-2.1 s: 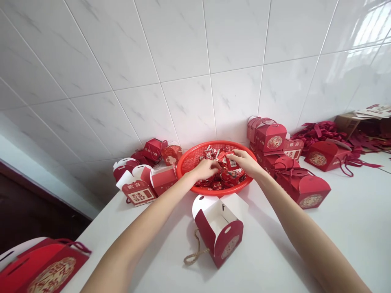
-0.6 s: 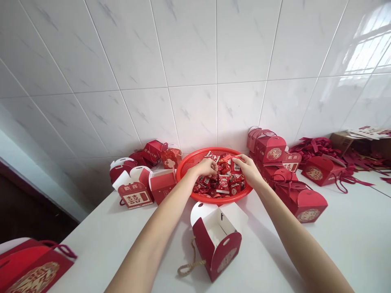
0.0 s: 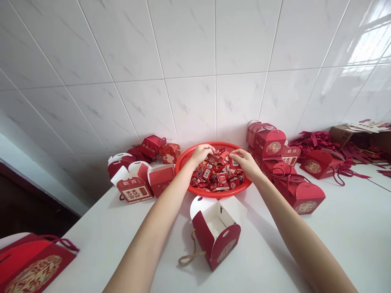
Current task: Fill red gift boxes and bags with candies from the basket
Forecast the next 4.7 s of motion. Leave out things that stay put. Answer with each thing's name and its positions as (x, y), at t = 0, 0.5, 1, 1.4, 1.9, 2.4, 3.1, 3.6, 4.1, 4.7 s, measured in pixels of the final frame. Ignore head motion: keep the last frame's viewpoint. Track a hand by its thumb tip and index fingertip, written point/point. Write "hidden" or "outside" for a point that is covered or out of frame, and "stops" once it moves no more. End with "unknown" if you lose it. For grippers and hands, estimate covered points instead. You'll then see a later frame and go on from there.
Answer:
handful of red wrapped candies: (231, 155) (227, 153) (228, 151) (239, 148) (237, 147) (238, 147) (236, 147) (235, 148) (236, 148) (237, 142)
small orange-red wrapped candy: hidden hidden hidden hidden hidden hidden hidden hidden (216, 167) (212, 193)
left hand: (212, 153)/(214, 153) (212, 152)/(213, 152) (211, 154)/(213, 152) (219, 169)/(221, 170) (224, 181)/(218, 178) (216, 165)/(222, 161) (217, 171)/(222, 174) (215, 178)/(221, 173) (217, 169)/(217, 167) (221, 189)/(223, 182)
right hand: (228, 153)/(231, 155) (226, 155)/(228, 153) (226, 156)/(228, 154) (233, 150)/(238, 149) (233, 150)/(237, 149) (234, 150)/(237, 149) (233, 151)/(237, 150) (233, 152)/(236, 150) (232, 152)/(236, 150) (234, 149)/(235, 144)

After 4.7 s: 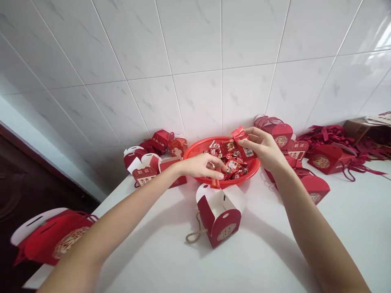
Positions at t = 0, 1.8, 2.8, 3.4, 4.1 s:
red gift box with twine handles: (220, 216) (215, 228) (220, 230) (207, 212) (212, 215)
handful of red wrapped candies: (240, 135) (213, 229) hidden hidden hidden
left hand: (224, 178)/(226, 173) (205, 197)/(206, 202) (217, 230)/(217, 213) (203, 211)/(209, 197) (193, 201)/(201, 184)
right hand: (237, 141)/(238, 137) (220, 241)/(210, 221) (223, 225)/(222, 206) (219, 201)/(222, 209) (231, 189)/(233, 188)

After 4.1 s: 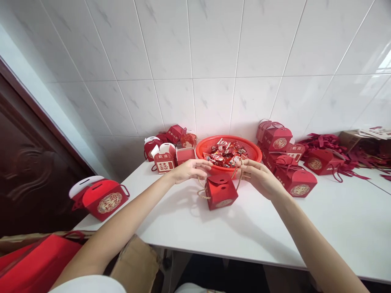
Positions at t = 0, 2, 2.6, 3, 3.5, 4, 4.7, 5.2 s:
red gift box with twine handles: (221, 191) (302, 162) stops
red gift box with double-happiness label: (186, 157) (186, 157) (186, 157) (188, 162) (221, 190) (220, 195) stops
left hand: (208, 178)/(214, 167) (215, 190)/(219, 188) (204, 170)/(208, 167) (183, 162)/(188, 161) (214, 194)/(216, 202) (215, 200)/(214, 182) (211, 208)/(217, 182) (222, 162)/(224, 163)
right hand: (240, 167)/(241, 169) (294, 139)/(298, 138) (204, 249)/(209, 243) (210, 222)/(211, 224) (233, 185)/(223, 183) (229, 186)/(234, 181) (233, 186)/(238, 189) (249, 165)/(249, 182)

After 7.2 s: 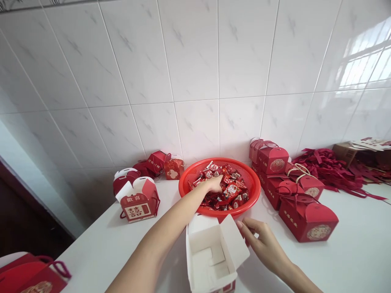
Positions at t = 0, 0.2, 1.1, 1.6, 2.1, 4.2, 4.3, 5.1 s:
handful of red and white wrapped candies: hidden hidden hidden (237, 168) (242, 165) stops
left hand: (220, 193)/(223, 176) (220, 193)/(225, 176) (224, 175)/(224, 157) (221, 170)/(227, 159) (231, 198)/(232, 181) unknown
right hand: (235, 219)/(244, 239) (234, 219)/(243, 239) (239, 178)/(238, 172) (230, 171)/(232, 170) (234, 167)/(236, 167) (239, 163)/(239, 164) stops

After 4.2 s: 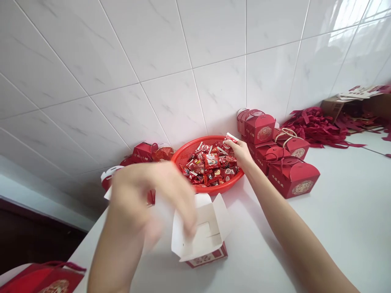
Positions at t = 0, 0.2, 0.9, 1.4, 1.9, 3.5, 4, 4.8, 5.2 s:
handful of red and white wrapped candies: (231, 140) (231, 140) (229, 141) (227, 141) (227, 142) (228, 141) (227, 141) (224, 146) (221, 147)
right hand: (223, 141)/(224, 142) (224, 141)/(224, 143) (221, 142)/(222, 143) (220, 143)/(221, 144) (219, 144)/(222, 146) (220, 143)/(221, 145) (220, 143)/(222, 145) (218, 148)/(219, 148) (211, 147)/(216, 148)

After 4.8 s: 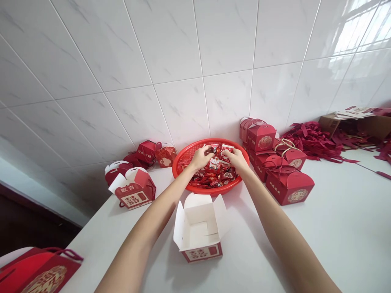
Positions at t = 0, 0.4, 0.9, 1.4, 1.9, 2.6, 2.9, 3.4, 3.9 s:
red gift box with double-happiness label: (200, 230) (200, 230) (200, 230) (200, 230) (200, 230) (200, 230) (200, 230) (203, 234) (208, 216)
handful of red and white wrapped candies: (227, 151) (225, 151) (233, 149) (240, 146) (239, 146) (223, 146) (206, 163) (192, 242) (192, 242)
small red candy with gold print: hidden hidden hidden hidden hidden (202, 177) (208, 233) hidden hidden
left hand: (214, 155)/(217, 150) (220, 162)/(217, 158) (211, 180)/(218, 178) (213, 183)/(220, 180) (207, 177)/(209, 177) (205, 184)/(201, 176) (189, 197)/(188, 196) (185, 212)/(189, 209) (193, 193)/(201, 191)
right hand: (222, 152)/(222, 152) (216, 150)/(219, 152) (224, 152)/(228, 148) (230, 146)/(235, 145) (229, 147)/(233, 145) (215, 151)/(218, 151) (198, 172)/(202, 173) (187, 204)/(190, 202) (219, 196)/(231, 193)

